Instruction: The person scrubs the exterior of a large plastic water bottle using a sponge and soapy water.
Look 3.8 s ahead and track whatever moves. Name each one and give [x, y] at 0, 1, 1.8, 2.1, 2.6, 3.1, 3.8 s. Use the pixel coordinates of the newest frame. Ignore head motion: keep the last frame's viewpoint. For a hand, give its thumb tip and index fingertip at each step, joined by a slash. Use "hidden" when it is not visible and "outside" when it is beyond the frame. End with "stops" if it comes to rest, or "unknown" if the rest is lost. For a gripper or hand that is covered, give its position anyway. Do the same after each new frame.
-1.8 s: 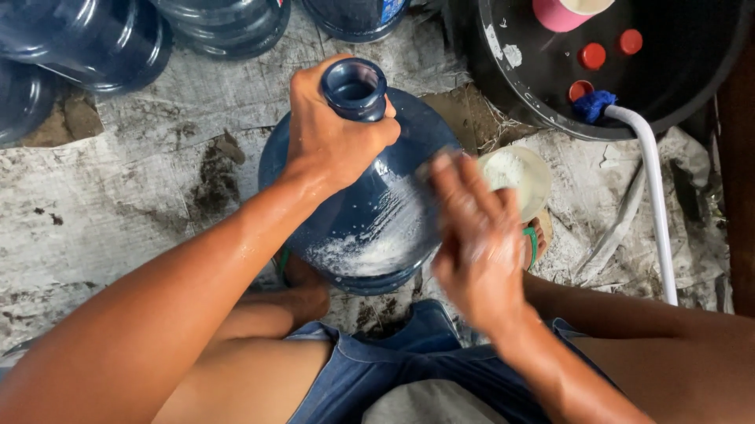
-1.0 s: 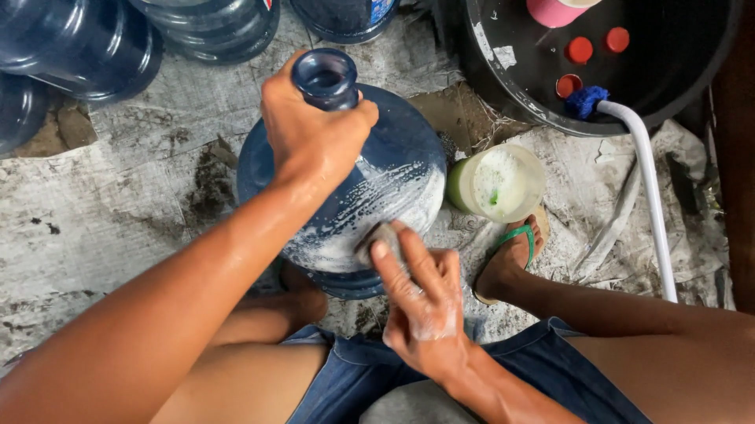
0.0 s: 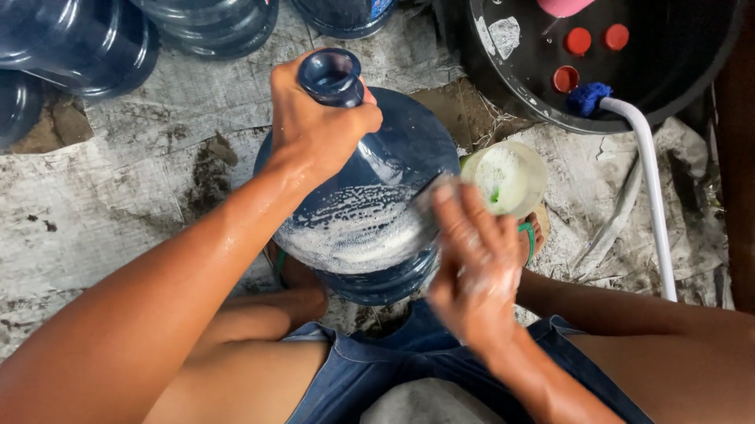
large blue plastic water bottle: [356, 191] [347, 191] [350, 195] [351, 204] [348, 206] [345, 208] [341, 199]
gray-brown scrubbing sponge: [436, 196] [414, 248] [448, 190] [426, 203] [446, 174] [396, 208] [392, 247]
left hand: [377, 114]/[359, 85] [349, 103]/[337, 93] [365, 122]/[350, 109] [372, 139]/[367, 124] [375, 145]/[369, 132] [374, 147]/[369, 136] [353, 114]/[340, 91]
right hand: [449, 253]/[438, 195] [417, 276]/[429, 244] [458, 246]/[450, 191] [455, 258]/[432, 199] [464, 233]/[444, 168] [431, 246]/[403, 189] [419, 286]/[397, 247]

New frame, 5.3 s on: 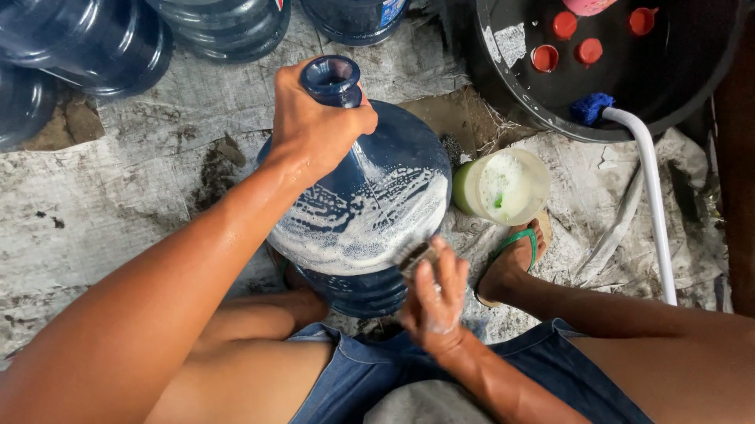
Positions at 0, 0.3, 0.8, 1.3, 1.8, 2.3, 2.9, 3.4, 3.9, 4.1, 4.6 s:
gray-brown scrubbing sponge: [418, 259] [424, 250] [445, 234] [406, 261] [367, 282] [423, 224] [418, 206] [396, 238] [435, 168] [396, 220] [441, 228]
left hand: [367, 119]/[358, 111] [368, 119]/[358, 110] [366, 118]/[355, 110] [358, 117]/[347, 108] [364, 124]/[354, 115] [370, 132]/[359, 116] [382, 148]/[374, 130] [385, 150]/[377, 128] [387, 155]/[382, 143] [386, 152]/[379, 135] [362, 110]/[348, 91]
right hand: [420, 278]/[429, 259] [435, 277]/[442, 251] [439, 264]/[443, 240] [417, 278]/[407, 264] [372, 295]/[354, 290] [443, 262]/[431, 222] [439, 251]/[423, 204] [434, 274]/[401, 229] [451, 213]/[431, 162] [428, 256]/[399, 204] [436, 261]/[444, 230]

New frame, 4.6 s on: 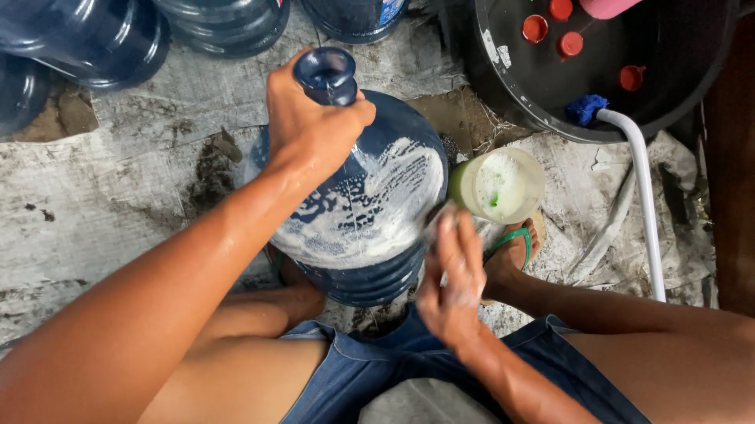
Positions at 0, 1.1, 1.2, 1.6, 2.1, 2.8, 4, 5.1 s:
large blue plastic water bottle: [352, 191] [347, 191] [349, 191] [352, 193] [355, 195] [358, 194] [358, 206] [347, 220]
gray-brown scrubbing sponge: [440, 221] [438, 226] [447, 206] [451, 210] [418, 222] [408, 207] [417, 149] [397, 186]
left hand: [363, 102]/[350, 82] [360, 114]/[349, 101] [362, 114]/[351, 100] [362, 114]/[353, 100] [368, 118]/[359, 105] [372, 120]/[366, 109] [417, 112]/[381, 115] [407, 158]/[382, 153]
right hand: [434, 255]/[443, 223] [430, 253]/[443, 227] [440, 243]/[461, 206] [441, 246]/[459, 204] [446, 264]/[434, 213] [445, 266]/[417, 193] [443, 211]/[413, 142] [441, 240]/[372, 184]

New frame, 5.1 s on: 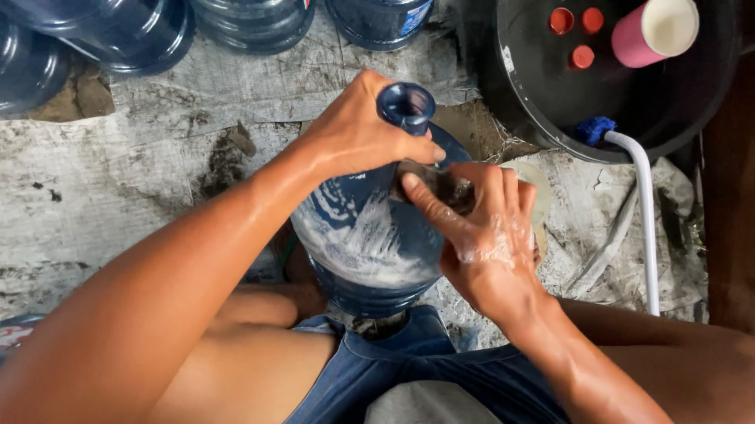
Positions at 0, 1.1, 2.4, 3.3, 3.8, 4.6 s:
large blue plastic water bottle: [377, 214] [376, 198] [382, 200] [367, 197] [367, 195] [360, 192]
gray-brown scrubbing sponge: [427, 185] [465, 229] [426, 244] [510, 199] [446, 225] [408, 244]
left hand: [439, 159]/[416, 152] [394, 126]/[383, 105] [403, 134]/[395, 117] [378, 93]/[353, 94] [373, 100]/[355, 88] [359, 95]/[335, 88]
right hand: [464, 241]/[407, 181] [458, 257]/[466, 224] [441, 280]/[433, 231] [523, 208]/[518, 211] [455, 255]/[471, 220] [430, 269]/[429, 245]

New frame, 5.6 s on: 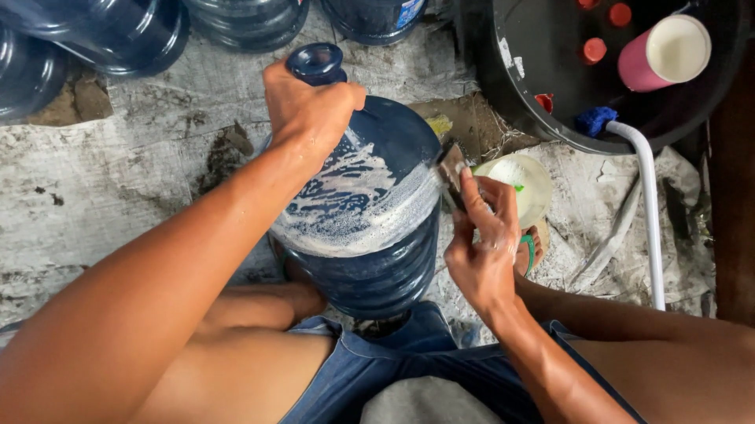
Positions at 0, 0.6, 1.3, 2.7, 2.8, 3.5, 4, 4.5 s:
gray-brown scrubbing sponge: [455, 174] [391, 233] [414, 206] [459, 217] [427, 246] [385, 252] [442, 219] [420, 250]
left hand: [360, 100]/[340, 83] [392, 118]/[387, 107] [406, 117]/[400, 110] [381, 109]/[373, 96] [381, 110]/[371, 98] [384, 106]/[374, 97] [378, 109]/[366, 100] [377, 126]/[367, 108]
right hand: [463, 222]/[468, 174] [434, 280]/[417, 220] [446, 243]/[425, 186] [447, 249]/[467, 217] [436, 271]/[444, 244] [399, 262]/[408, 248] [454, 261]/[446, 230] [443, 279]/[445, 243]

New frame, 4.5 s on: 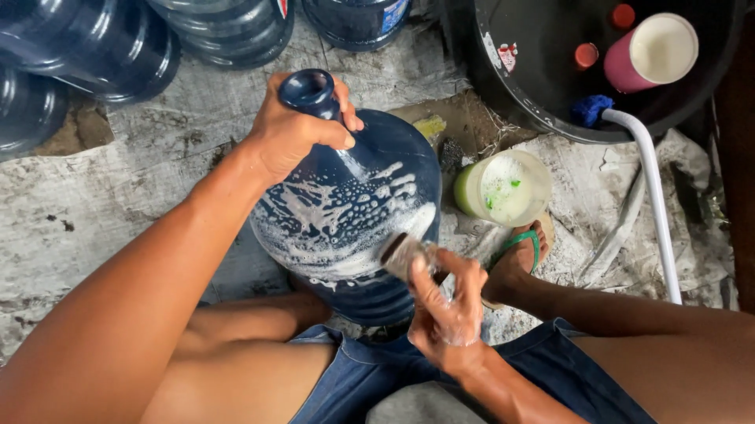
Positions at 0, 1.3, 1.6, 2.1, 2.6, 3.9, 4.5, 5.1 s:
large blue plastic water bottle: [349, 207] [354, 214] [366, 211] [369, 223] [369, 232] [359, 232] [356, 212] [352, 208]
gray-brown scrubbing sponge: [407, 257] [452, 176] [422, 230] [450, 174] [445, 193] [394, 189] [427, 235] [444, 222]
left hand: [355, 137]/[342, 120] [372, 143]/[364, 124] [389, 122]/[369, 108] [416, 139]/[392, 129] [447, 151]/[416, 143] [430, 138]/[365, 155] [367, 125]/[353, 108] [357, 118]/[344, 104]
right hand: [433, 283]/[430, 248] [467, 219]/[466, 169] [445, 271]/[433, 226] [469, 219]/[451, 163] [437, 218]/[444, 185] [422, 228]/[395, 193] [450, 271]/[441, 235] [438, 256]/[446, 225]

